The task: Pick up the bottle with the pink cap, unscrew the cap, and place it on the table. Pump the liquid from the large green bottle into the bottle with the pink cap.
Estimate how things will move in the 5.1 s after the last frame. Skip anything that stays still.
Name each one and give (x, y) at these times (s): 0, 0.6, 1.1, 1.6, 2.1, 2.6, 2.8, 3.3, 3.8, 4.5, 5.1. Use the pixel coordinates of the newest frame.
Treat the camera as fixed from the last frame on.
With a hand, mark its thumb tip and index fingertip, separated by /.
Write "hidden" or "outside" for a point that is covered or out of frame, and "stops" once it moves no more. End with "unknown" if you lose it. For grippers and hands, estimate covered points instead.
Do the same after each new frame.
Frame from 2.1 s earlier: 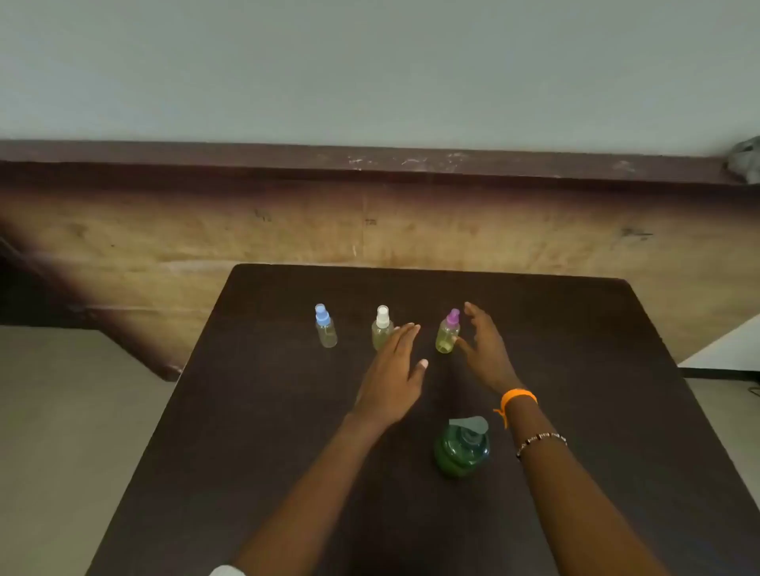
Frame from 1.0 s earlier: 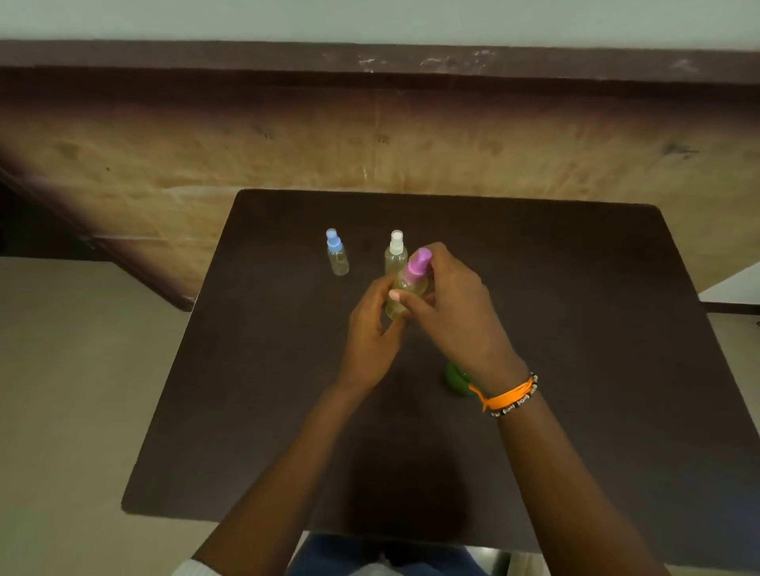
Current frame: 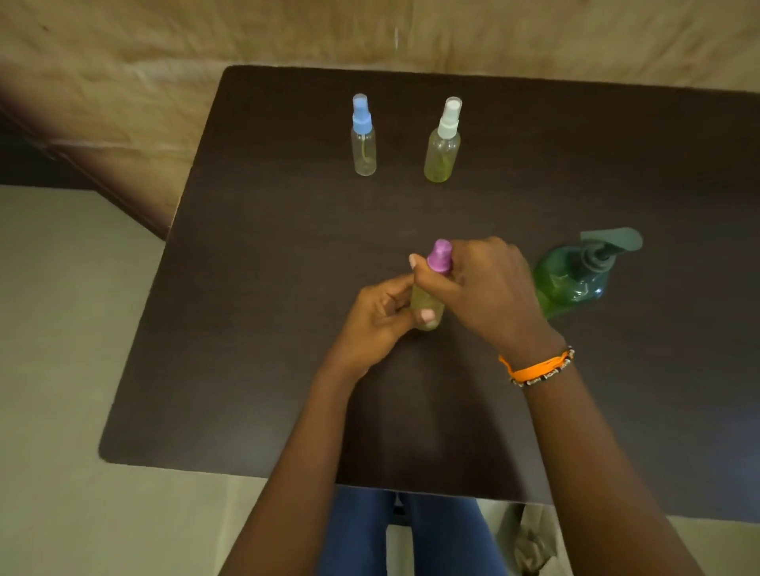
small clear yellowish bottle: (427, 304) (421, 295) (453, 331) (453, 308) (451, 301) (452, 299) (447, 293) (462, 294) (485, 288) (507, 294) (506, 319)
pink spray cap with tube: (439, 255) (436, 250) (481, 280) (494, 279) (488, 269) (501, 263) (564, 284) (663, 350) (597, 319) hidden hidden
large green pump bottle: (572, 277) (572, 277) (572, 277) (572, 277) (572, 277) (572, 277) (572, 277) (572, 277) (572, 277) (561, 293) (599, 361)
left hand: (432, 314)/(439, 275) (436, 301)/(421, 270) (461, 343)/(471, 304) (462, 329)/(453, 296) (451, 315)/(454, 283) (454, 313)/(457, 284) (451, 309)/(452, 271) (471, 309)/(466, 275) (496, 302)/(485, 265) (514, 309)/(507, 271) (514, 329)/(510, 295)
right hand: (410, 256)/(466, 285) (414, 248)/(448, 285) (446, 289)/(475, 315) (455, 276)/(489, 304) (445, 283)/(460, 268) (476, 279)/(476, 258) (536, 290)/(546, 271) (650, 338)/(679, 343) (574, 320)/(605, 309) (520, 303)/(592, 243) (552, 362)/(630, 304)

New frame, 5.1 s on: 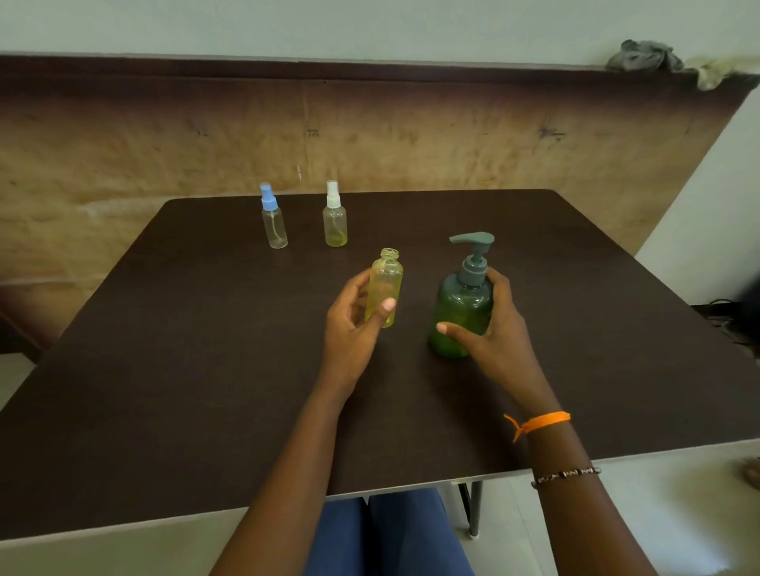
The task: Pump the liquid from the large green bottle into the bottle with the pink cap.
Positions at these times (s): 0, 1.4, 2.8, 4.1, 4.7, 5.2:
small clear yellowish bottle: (384, 289) (406, 260) (415, 264) stops
left hand: (393, 298)/(381, 268) (417, 276)/(401, 246) (426, 279)/(416, 244) (422, 282)/(408, 250) (422, 282)/(405, 241) (411, 285)/(405, 242)
right hand: (436, 329)/(472, 266) (482, 274)/(474, 232) (498, 262)/(476, 231) (495, 257)/(470, 243) (496, 254)/(469, 235) (496, 250)/(467, 237)

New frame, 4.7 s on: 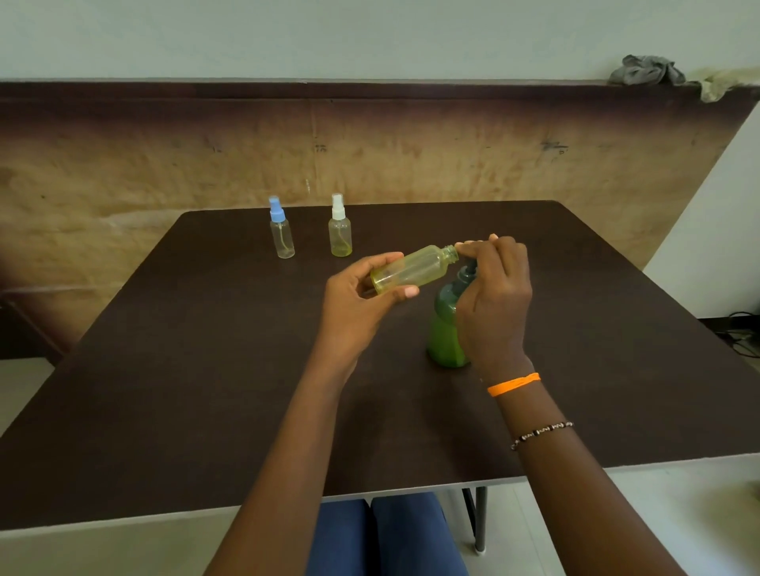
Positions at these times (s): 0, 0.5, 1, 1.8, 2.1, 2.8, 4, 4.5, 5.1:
right hand: (491, 263)/(465, 245) (490, 260)/(463, 247) (491, 260)/(465, 246) (473, 274)/(464, 252) (476, 270)/(465, 249) (483, 272)/(468, 254) (476, 270)/(466, 256) (486, 255)/(469, 253) (463, 262)/(467, 258)

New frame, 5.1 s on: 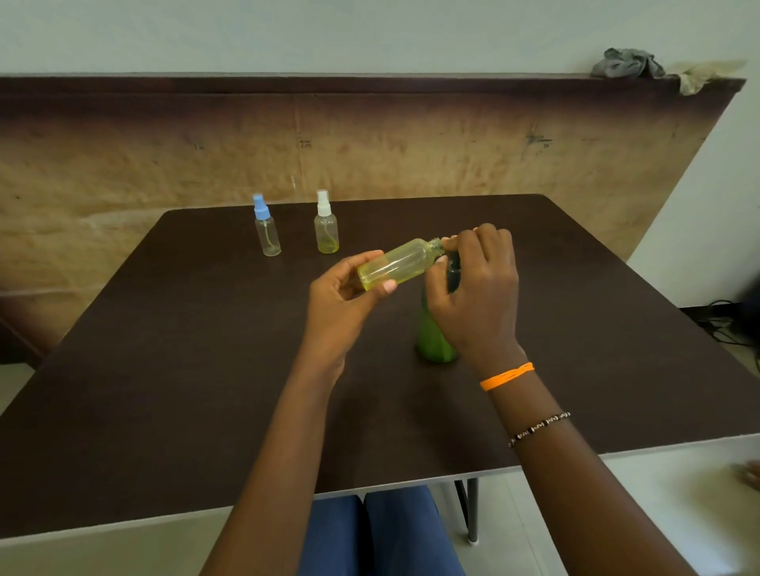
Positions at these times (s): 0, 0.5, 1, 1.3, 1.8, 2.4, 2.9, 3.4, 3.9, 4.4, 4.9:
right hand: (445, 256)/(449, 252) (460, 259)/(450, 249) (468, 255)/(450, 246) (470, 250)/(449, 254) (472, 248)/(452, 250) (472, 246)/(454, 248) (474, 246)/(454, 250) (474, 245)/(455, 250) (459, 250)/(452, 257) (455, 259)/(448, 256) (458, 253)/(448, 254)

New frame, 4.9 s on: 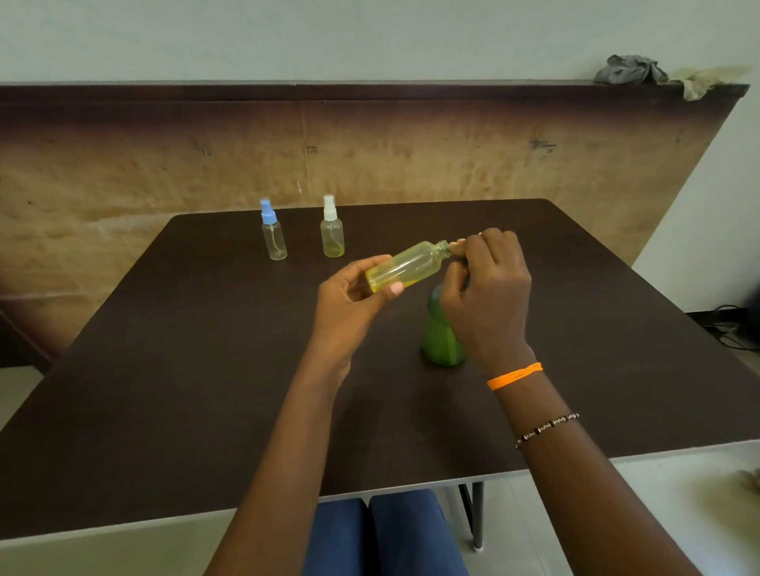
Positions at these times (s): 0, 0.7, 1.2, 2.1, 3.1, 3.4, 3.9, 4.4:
right hand: (468, 256)/(457, 257) (478, 262)/(459, 260) (482, 257)/(459, 260) (466, 264)/(457, 258) (487, 259)/(463, 257) (460, 247)/(462, 257) (460, 255)/(459, 258) (465, 249)/(460, 261)

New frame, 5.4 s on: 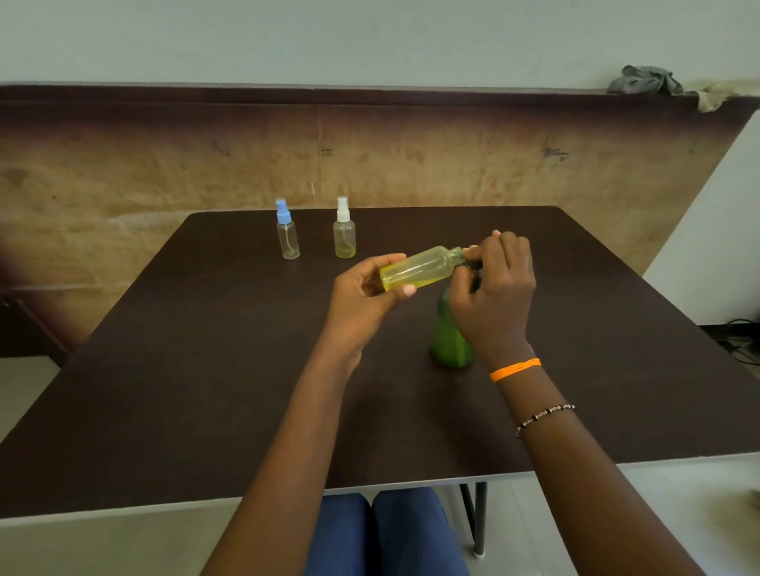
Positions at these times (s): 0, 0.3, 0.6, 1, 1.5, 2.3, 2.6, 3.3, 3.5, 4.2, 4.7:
right hand: (475, 263)/(471, 263) (488, 252)/(473, 259) (471, 259)/(473, 262) (470, 256)/(472, 263) (479, 254)/(478, 262) (466, 249)/(476, 257) (478, 264)/(474, 263) (474, 259)/(472, 261) (473, 250)/(471, 258) (467, 255)/(469, 263) (473, 265)/(470, 266)

